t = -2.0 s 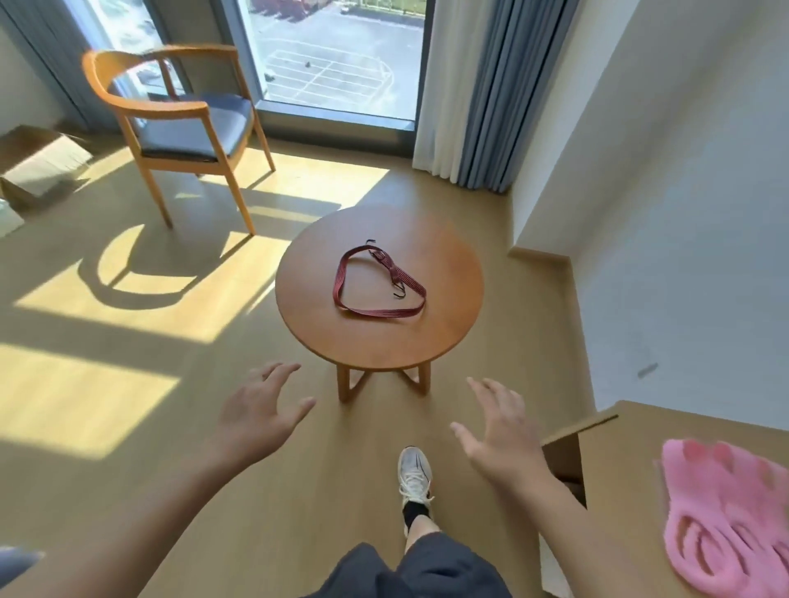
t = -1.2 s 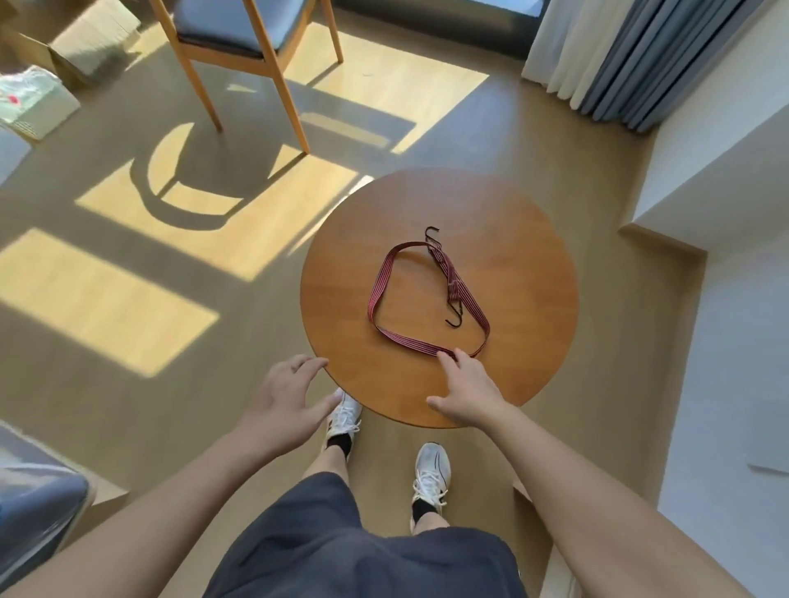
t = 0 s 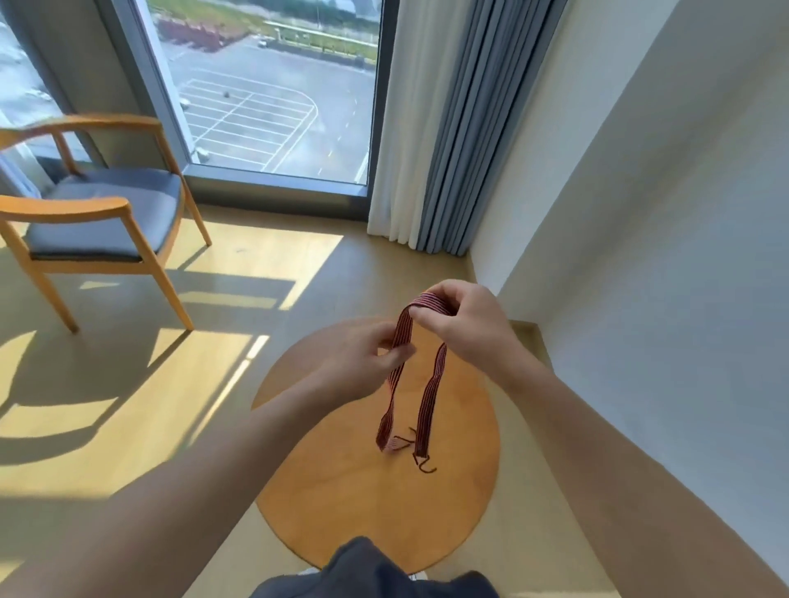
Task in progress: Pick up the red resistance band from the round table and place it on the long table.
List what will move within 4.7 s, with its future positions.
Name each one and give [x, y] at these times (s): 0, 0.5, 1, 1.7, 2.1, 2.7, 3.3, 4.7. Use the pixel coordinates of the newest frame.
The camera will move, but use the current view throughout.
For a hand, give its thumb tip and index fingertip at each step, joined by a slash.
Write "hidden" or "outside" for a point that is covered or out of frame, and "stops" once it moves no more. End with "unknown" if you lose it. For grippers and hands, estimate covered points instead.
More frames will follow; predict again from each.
red striped resistance band with hooks: [417, 339] [439, 254] [433, 314] [508, 318] [460, 343] [500, 321] [553, 355] hidden
left hand: [411, 345]/[413, 340] [427, 247]/[445, 254] [477, 262]/[503, 223] [473, 363]/[456, 366] [474, 335]/[464, 345] [489, 364]/[482, 337] [561, 394]/[557, 329] unknown
right hand: [411, 309]/[417, 305] [450, 305]/[460, 279] [396, 340]/[412, 340] [547, 244]/[530, 277] [489, 351]/[501, 342] [505, 326]/[504, 331] [555, 317]/[551, 308] unknown

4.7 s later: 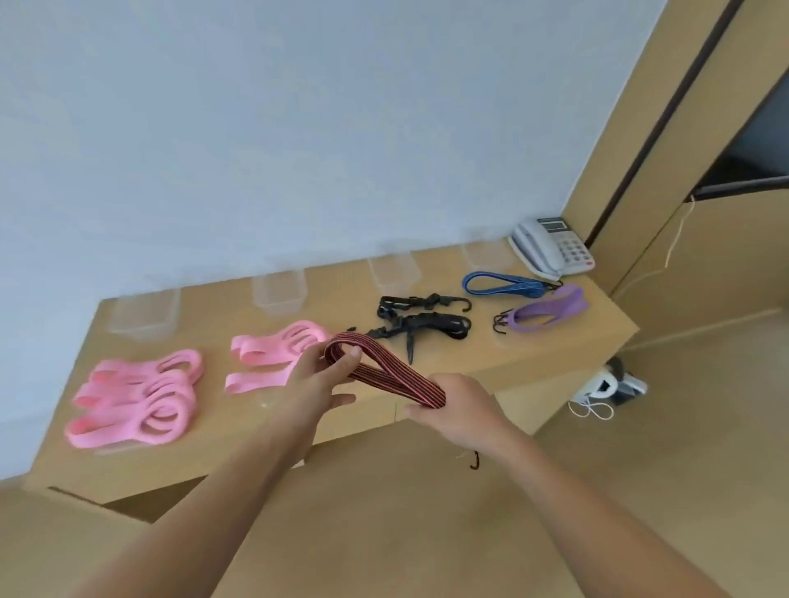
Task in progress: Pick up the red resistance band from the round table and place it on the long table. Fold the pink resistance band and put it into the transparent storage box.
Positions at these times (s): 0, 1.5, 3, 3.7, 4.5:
red striped resistance band with hooks: [388, 367] [513, 278] [447, 297] stops
pink resistance band with ring handles: [126, 425] [126, 425] [126, 425] [118, 416] [46, 341]
left hand: [363, 348]/[354, 344] [465, 299]/[453, 283] [154, 491]/[120, 477] [103, 445]/[78, 432] [89, 354]/[90, 355]
right hand: [403, 407]/[421, 411] [528, 309]/[522, 283] [236, 411]/[217, 381] [167, 404]/[169, 392] [93, 300]/[76, 295]

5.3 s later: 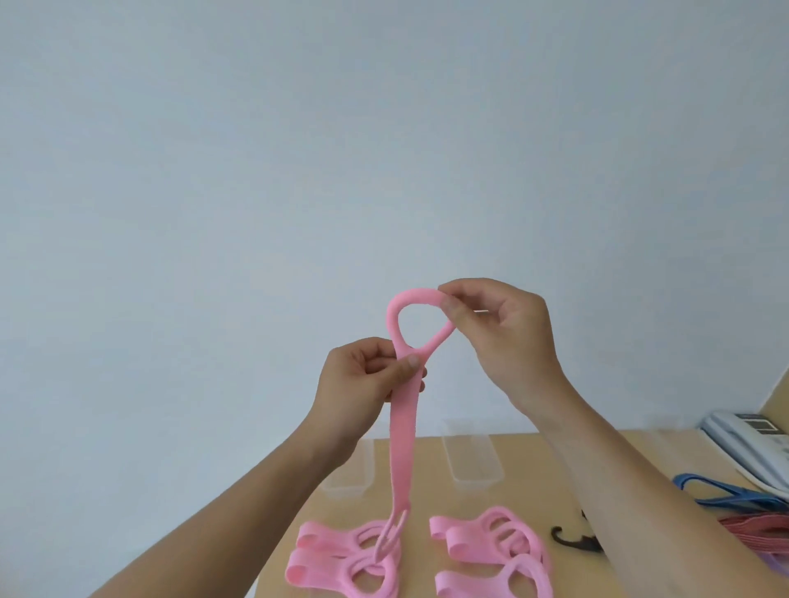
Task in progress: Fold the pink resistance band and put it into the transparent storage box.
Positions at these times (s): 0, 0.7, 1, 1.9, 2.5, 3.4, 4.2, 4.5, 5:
left hand: [414, 359]/[415, 362] [409, 341]/[419, 337] [407, 343]/[426, 336] [407, 358]/[424, 354] [398, 343]/[432, 351] [406, 366]/[422, 350] [420, 360]/[393, 345] [415, 355]/[417, 381] [417, 352]/[431, 366]
right hand: [448, 299]/[440, 297] [429, 333]/[421, 333] [436, 333]/[431, 319] [428, 342]/[419, 337] [435, 350]/[427, 356] [421, 346]/[405, 339] [430, 346]/[418, 348] [433, 340]/[421, 341] [441, 336]/[426, 327]

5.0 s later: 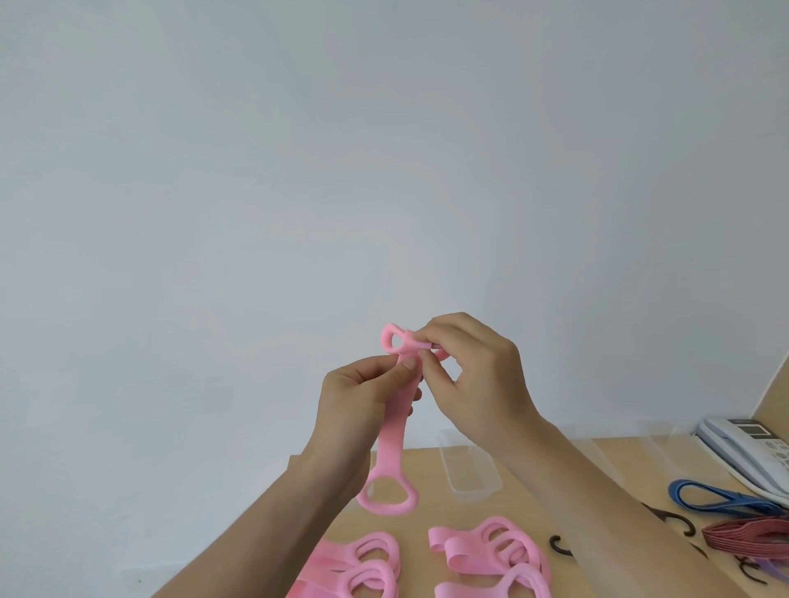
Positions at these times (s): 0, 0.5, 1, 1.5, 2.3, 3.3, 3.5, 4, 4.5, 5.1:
left hand: [411, 362]/[424, 374] [397, 355]/[414, 362] [391, 363]/[413, 364] [396, 360]/[410, 382] [373, 328]/[412, 361] [407, 377]/[421, 371] [409, 378]/[410, 362] [401, 377]/[398, 368] [404, 380]/[418, 389] [395, 369]/[417, 370]
right hand: [433, 346]/[419, 337] [427, 349]/[409, 343] [408, 348]/[401, 336] [413, 350]/[408, 350] [415, 353]/[392, 350] [429, 351]/[413, 338] [416, 354]/[399, 362] [417, 358]/[404, 354] [424, 362]/[408, 356] [422, 361]/[406, 352]

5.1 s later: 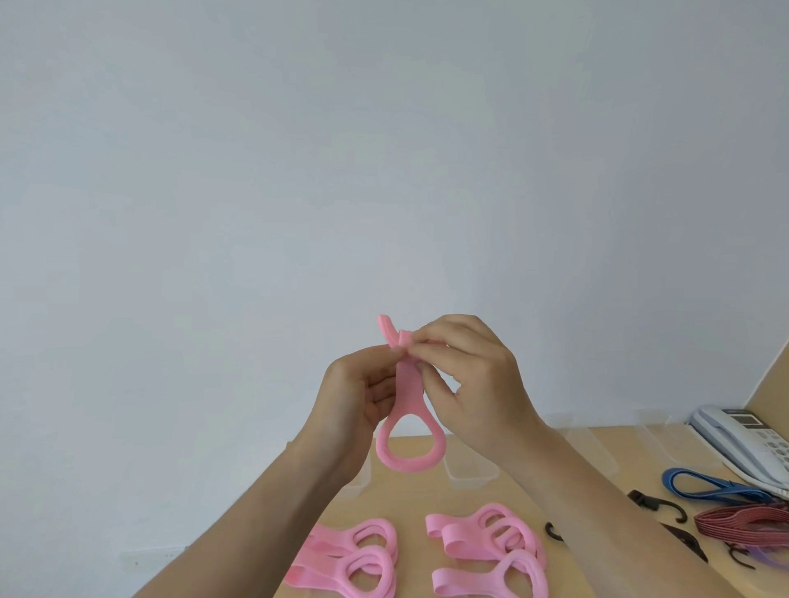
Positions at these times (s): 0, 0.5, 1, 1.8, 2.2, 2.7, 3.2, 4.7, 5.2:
pink resistance band with ring handles: [409, 392] [410, 392] [419, 396] [418, 394] [413, 405] [406, 409] [391, 430] [345, 446] [336, 447]
left hand: [398, 359]/[421, 360] [402, 363]/[420, 355] [411, 369]/[428, 378] [410, 356]/[440, 373] [412, 395]/[430, 386] [410, 411]/[423, 398] [390, 440]/[406, 423] [316, 454]/[313, 449] [314, 463]/[317, 458]
right hand: [427, 351]/[411, 341] [429, 346]/[414, 327] [437, 359]/[423, 356] [434, 375]/[414, 365] [428, 362]/[416, 338] [423, 384]/[407, 369] [403, 421]/[387, 414] [354, 459]/[350, 442] [348, 449]/[343, 446]

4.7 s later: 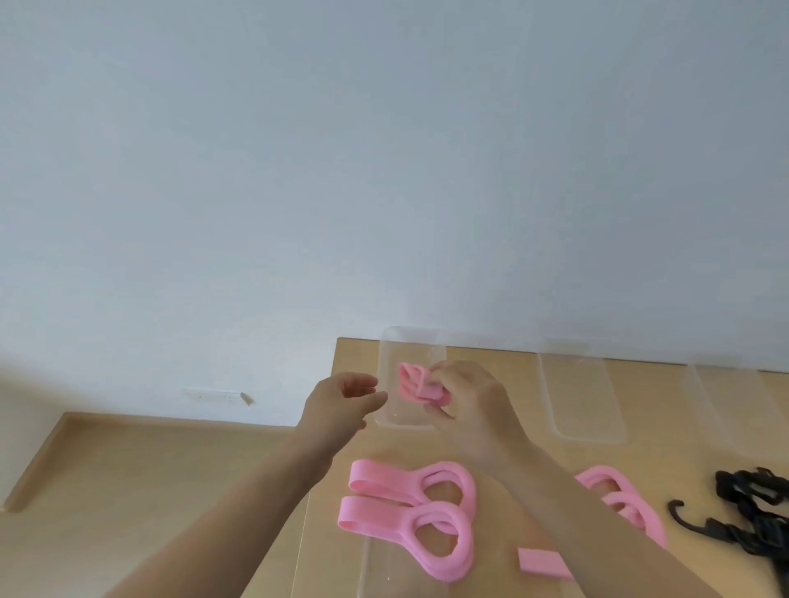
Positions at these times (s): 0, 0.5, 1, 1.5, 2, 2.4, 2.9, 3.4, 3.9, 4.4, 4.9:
pink resistance band with ring handles: [420, 385] [401, 363] [401, 362] [416, 357] stops
pink resistance band with ring handles: [404, 528] [404, 528] [404, 528] [404, 528] [413, 527] [409, 515] [475, 574] outside outside outside outside
left hand: [381, 395]/[376, 382] [374, 384]/[377, 376] [378, 384]/[376, 379] [371, 417]/[371, 402] [369, 496]/[372, 483] [390, 535]/[396, 478] [461, 531]/[435, 559] [641, 587]/[605, 591] outside/[665, 564] [644, 550]/[700, 523] [653, 523]/[651, 527]
right hand: [433, 407]/[431, 388] [418, 370]/[411, 364] [414, 368]/[413, 359] [443, 398]/[442, 374] [451, 516]/[463, 513] [436, 513]/[432, 508] [612, 506]/[582, 515] outside [720, 577]/outside [753, 593]/[727, 547] [745, 528]/[721, 516]

